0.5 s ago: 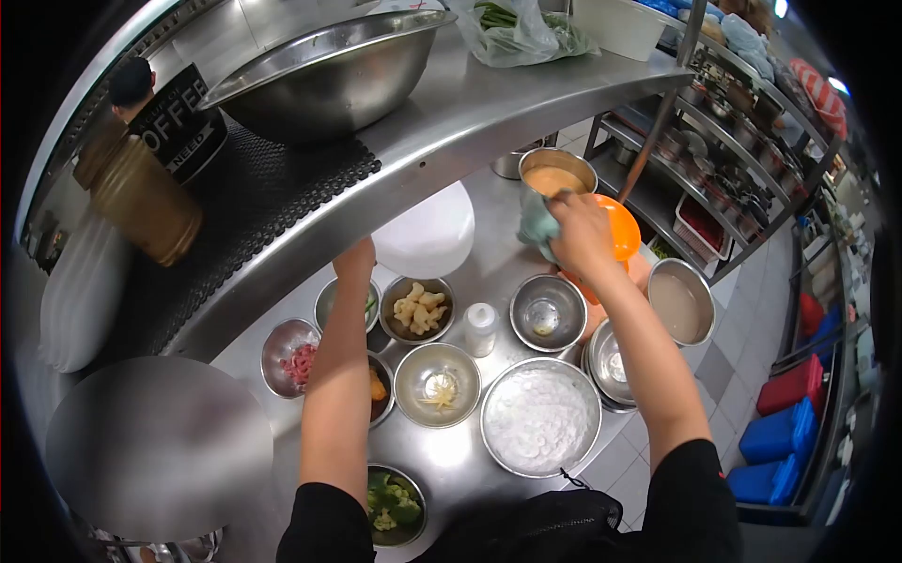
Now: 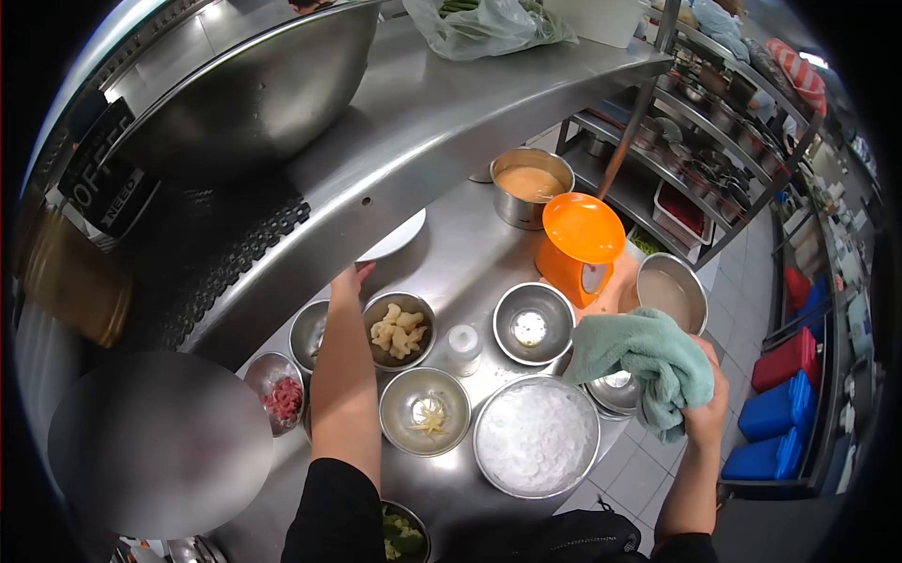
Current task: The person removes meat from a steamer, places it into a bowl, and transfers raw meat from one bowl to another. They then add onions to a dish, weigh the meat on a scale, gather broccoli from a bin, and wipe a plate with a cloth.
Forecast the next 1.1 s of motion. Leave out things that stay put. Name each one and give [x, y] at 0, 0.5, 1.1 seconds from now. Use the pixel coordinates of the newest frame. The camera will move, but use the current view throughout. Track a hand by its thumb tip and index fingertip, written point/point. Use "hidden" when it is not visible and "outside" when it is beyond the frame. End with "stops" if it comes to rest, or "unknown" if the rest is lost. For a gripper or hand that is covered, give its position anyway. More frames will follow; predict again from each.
green cloth: [645, 363] [574, 456] hidden
white plate: [392, 236] [369, 216] [369, 216]
left hand: [351, 249]/[352, 243] [402, 407]/[402, 357] unknown
right hand: [676, 383]/[676, 347] [616, 488]/[600, 425] outside

